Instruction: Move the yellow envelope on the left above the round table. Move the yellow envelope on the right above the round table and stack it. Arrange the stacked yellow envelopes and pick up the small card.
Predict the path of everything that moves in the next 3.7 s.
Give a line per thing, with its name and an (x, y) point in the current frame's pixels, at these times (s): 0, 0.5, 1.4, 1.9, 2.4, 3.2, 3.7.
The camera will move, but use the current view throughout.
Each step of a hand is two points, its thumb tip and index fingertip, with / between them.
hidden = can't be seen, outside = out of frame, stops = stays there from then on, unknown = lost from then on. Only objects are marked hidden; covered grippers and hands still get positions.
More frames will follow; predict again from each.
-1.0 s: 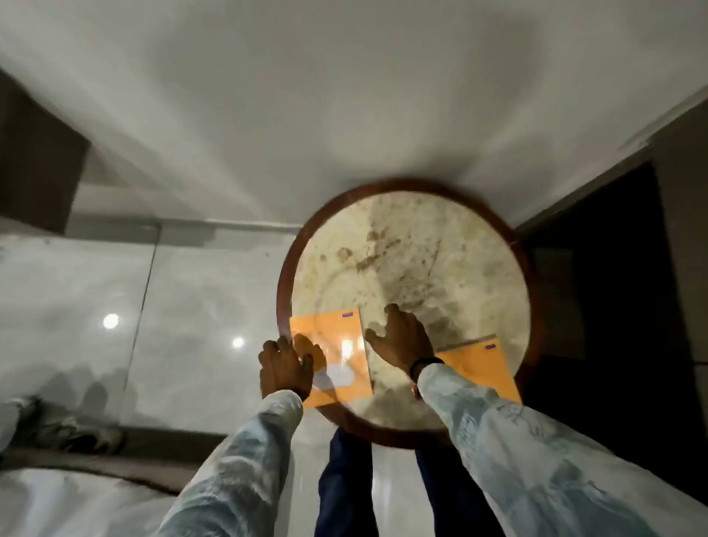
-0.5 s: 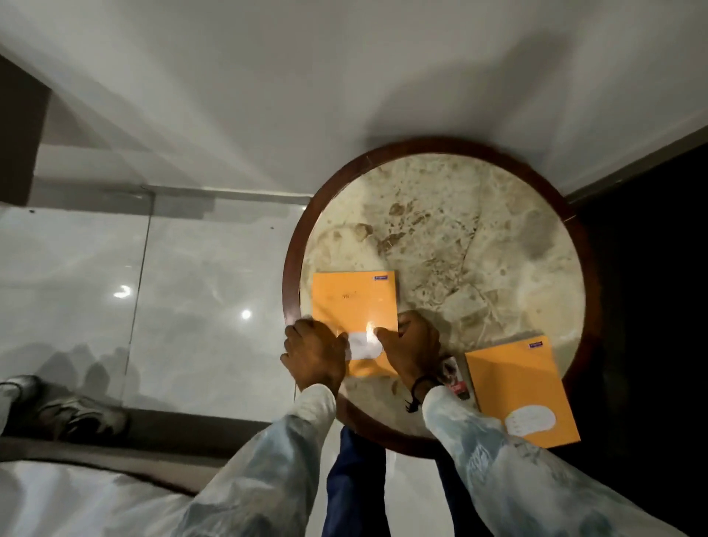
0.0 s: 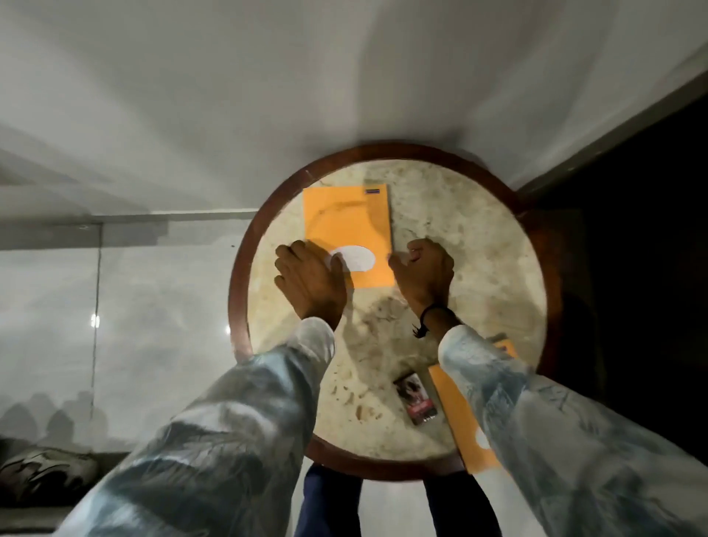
yellow envelope with white label: (481, 406) (493, 399) (373, 225) (345, 229) (344, 233) (346, 241) (341, 241)
small red and black card pack: (416, 399) (416, 399) (416, 399) (416, 399) (416, 399) (416, 399) (427, 326)
left hand: (334, 257)/(302, 256) (475, 434)/(460, 431) (347, 234)/(323, 241) (328, 243)/(306, 224) (314, 238)/(300, 219) (348, 236)/(318, 209) (372, 252)/(349, 219)
right hand: (390, 261)/(403, 256) (513, 417)/(536, 397) (389, 252)/(414, 250) (366, 243)/(389, 252) (372, 245)/(395, 230) (402, 289)/(414, 280) (411, 325)/(427, 306)

